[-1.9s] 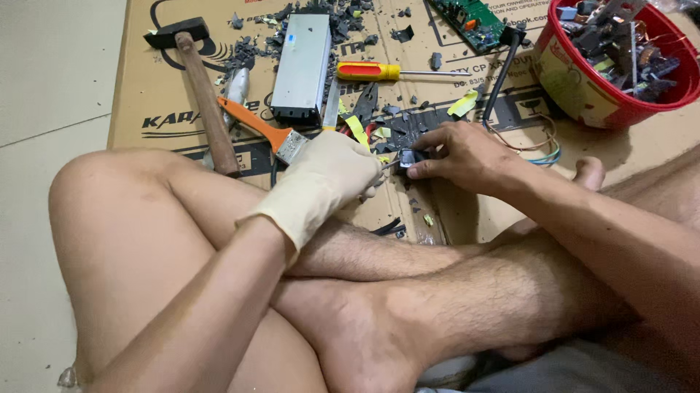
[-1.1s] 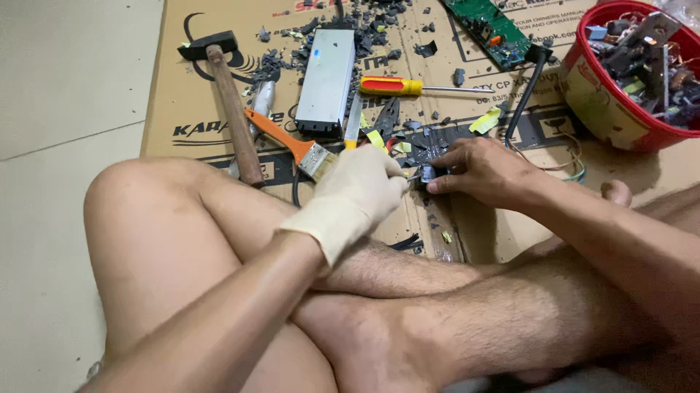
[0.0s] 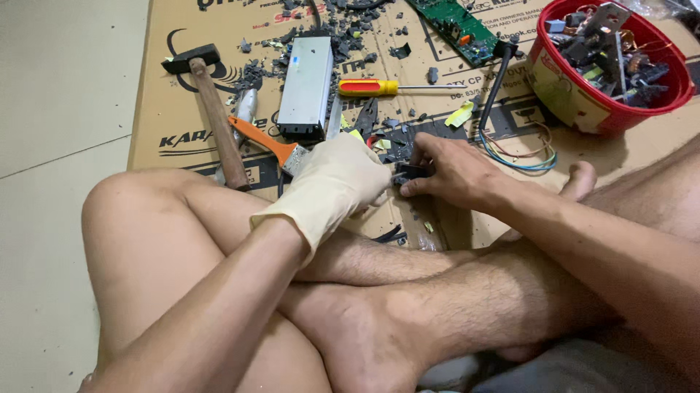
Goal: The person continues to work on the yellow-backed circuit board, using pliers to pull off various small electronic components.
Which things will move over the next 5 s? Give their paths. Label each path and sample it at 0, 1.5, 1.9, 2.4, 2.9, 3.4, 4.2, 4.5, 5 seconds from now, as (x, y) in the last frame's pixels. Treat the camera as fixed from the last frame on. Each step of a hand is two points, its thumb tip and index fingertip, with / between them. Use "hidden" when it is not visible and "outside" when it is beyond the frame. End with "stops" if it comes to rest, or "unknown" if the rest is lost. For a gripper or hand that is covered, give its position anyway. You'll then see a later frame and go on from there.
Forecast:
small black transformer: (409, 175) (408, 171) (409, 162) stops
left hand: (381, 180)/(391, 187) (383, 187)/(395, 183) (387, 181)/(396, 181) (387, 175)/(397, 177) (400, 178)/(402, 184) (391, 183)/(397, 185) (392, 204)/(398, 205) (401, 189)/(403, 192) (396, 190)/(399, 197)
right hand: (403, 193)/(415, 165) (404, 194)/(409, 159) (405, 182)/(411, 149) (406, 181)/(413, 151) (409, 179)/(414, 158) stops

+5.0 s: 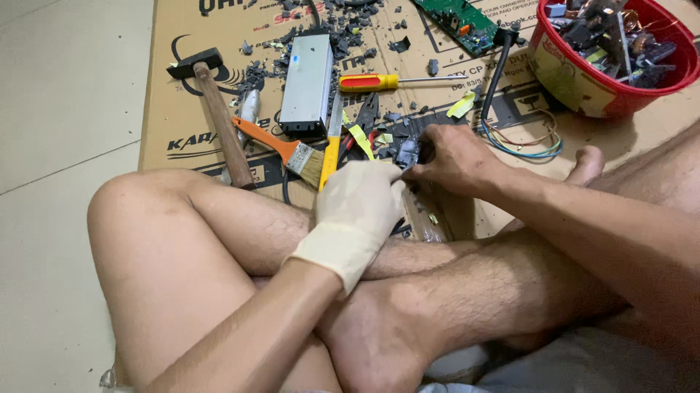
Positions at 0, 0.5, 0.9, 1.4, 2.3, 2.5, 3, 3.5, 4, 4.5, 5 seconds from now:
small clear-handled screwdriver: (401, 172) (400, 175) (399, 177) (398, 180) (386, 178) (391, 175) (398, 163) hidden hidden hidden (395, 172)
left hand: (396, 181)/(401, 188) (398, 176)/(405, 187) (388, 189)/(393, 190) (399, 171)/(399, 173) (386, 180)/(391, 172) (394, 174)/(403, 167) (399, 167)/(399, 167) (408, 179)/(409, 185) (402, 166)/(395, 172) (404, 180)/(400, 179) (398, 161)/(396, 176)
right hand: (409, 173)/(420, 149) (414, 169)/(423, 152) (414, 171)/(427, 148) (419, 172)/(418, 144) (419, 173)/(433, 136) (413, 171)/(426, 145) stops

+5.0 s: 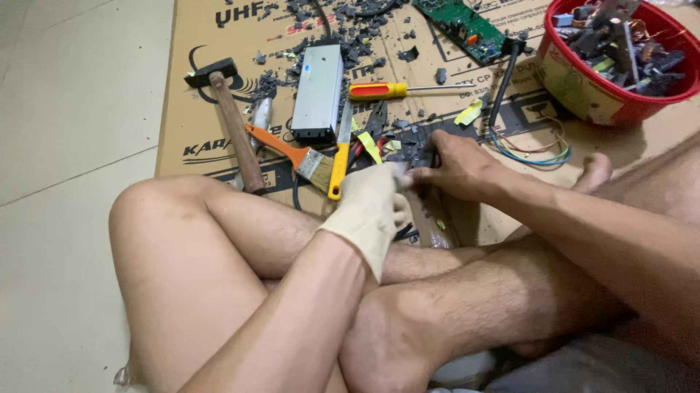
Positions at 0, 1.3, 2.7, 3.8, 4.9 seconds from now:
small clear-handled screwdriver: (402, 179) (414, 166) hidden hidden hidden
left hand: (406, 168)/(404, 183) (411, 179)/(412, 186) (411, 175)/(415, 179) (384, 170)/(386, 180) (399, 178)/(402, 191)
right hand: (410, 175)/(429, 154) (413, 170)/(432, 153) (420, 165)/(433, 154) (410, 151)/(431, 156) (405, 179)/(426, 163)

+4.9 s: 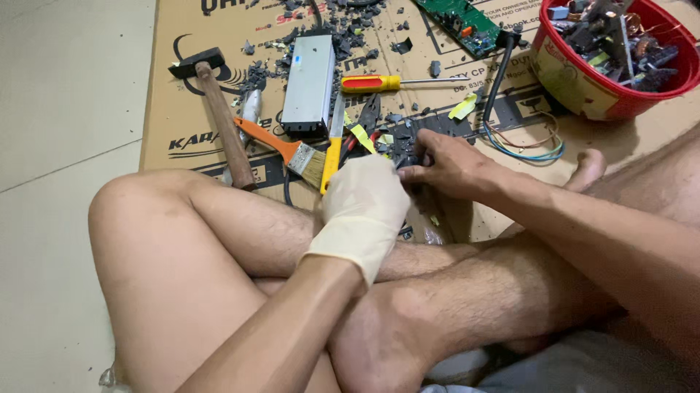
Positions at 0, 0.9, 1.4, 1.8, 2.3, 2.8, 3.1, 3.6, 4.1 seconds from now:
small black transformer: (413, 162) (411, 151) (410, 152) (413, 147) (415, 152) (415, 162) (416, 164) (413, 168) (411, 169)
small clear-handled screwdriver: hidden (372, 164) (369, 174) (373, 174) (376, 174) (376, 174) (377, 174) (381, 173) (385, 174)
left hand: (391, 175)/(394, 187) (368, 173)/(368, 181) (376, 174)/(376, 168) (377, 173)/(377, 169) (379, 173)/(379, 171) (380, 174)/(381, 167) (378, 172)/(378, 167) (382, 175)/(382, 169) (379, 174)/(385, 177)
right hand: (398, 175)/(418, 159) (399, 170)/(430, 153) (427, 144)/(432, 151) (418, 146)/(422, 146) (427, 140)/(420, 144) (427, 141)/(433, 152) (404, 179)/(415, 153) (422, 154)/(426, 157) (404, 165)/(415, 159)

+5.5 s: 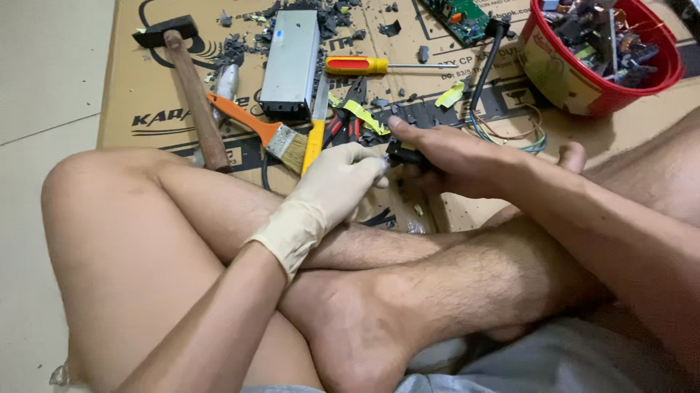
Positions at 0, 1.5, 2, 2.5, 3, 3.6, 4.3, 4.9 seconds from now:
small black transformer: (407, 154) (431, 134) (427, 139) outside (588, 9) outside stops
small clear-handled screwdriver: (384, 162) (374, 139) (372, 139) (367, 143) (364, 145) (360, 146) (343, 153) (369, 178)
red plastic tub of scrap parts: (599, 51) (599, 51) (599, 51) (599, 51) (611, 24) (649, 12) (645, 26) (645, 26)
green circuit board with cable: (454, 16) (454, 16) (454, 16) (454, 16) (454, 16) (454, 16) (418, 7) (399, 48)
short yellow tape scrap: (450, 95) (450, 95) (450, 95) (450, 95) (450, 95) (450, 95) (437, 86) hidden
left hand: (388, 162)/(392, 162) (380, 149)/(383, 157) (377, 147)/(377, 153) (375, 147)/(367, 174) (373, 147)/(372, 165) (370, 148)/(364, 175) (352, 154)/(347, 161) (368, 180)/(363, 188)
right hand: (387, 121)/(391, 161) (423, 79)/(406, 133) (407, 118)/(407, 138) outside/(539, 4) (594, 62)/(564, 42) (639, 36)/(604, 6) (428, 101)/(417, 122) (410, 115)/(414, 118)

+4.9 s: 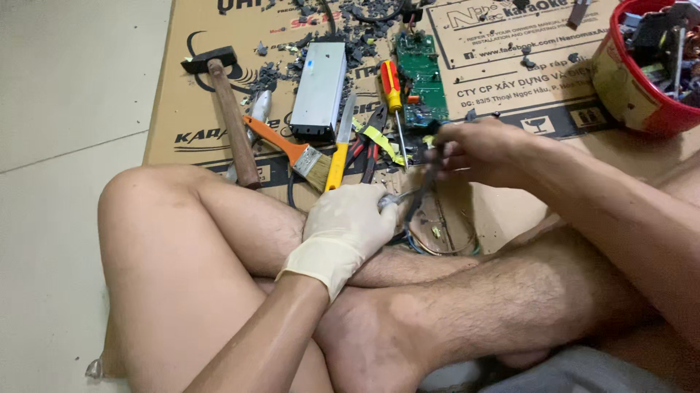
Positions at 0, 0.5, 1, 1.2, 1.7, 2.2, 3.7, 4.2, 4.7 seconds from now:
green circuit board with cable: (421, 83) (423, 100) (428, 88) (435, 106) (435, 106) (440, 117) (481, 85) (485, 85) (477, 92)
red-handled pliers: (372, 134) (372, 134) (372, 134) (372, 134) (372, 134) (375, 133) (405, 139) (435, 147) (438, 149)
yellow-handled knife: (342, 143) (342, 143) (342, 143) (342, 143) (342, 143) (355, 126) (338, 158) stops
left hand: (389, 202)/(383, 209) (389, 196)/(380, 204) (384, 192)/(375, 202) (381, 190)/(374, 200) (365, 174)/(366, 179) (372, 159)/(366, 151) (420, 177)/(393, 186) (426, 179)/(412, 186) (431, 193)/(419, 193)
right hand: (430, 143)/(434, 144) (439, 162)/(440, 187) (468, 121)/(480, 134) (476, 144)/(503, 176) (431, 152)/(461, 137) (443, 128)/(441, 134) (508, 51)/(463, 89) (514, 56)/(464, 87) (502, 55)/(506, 87)

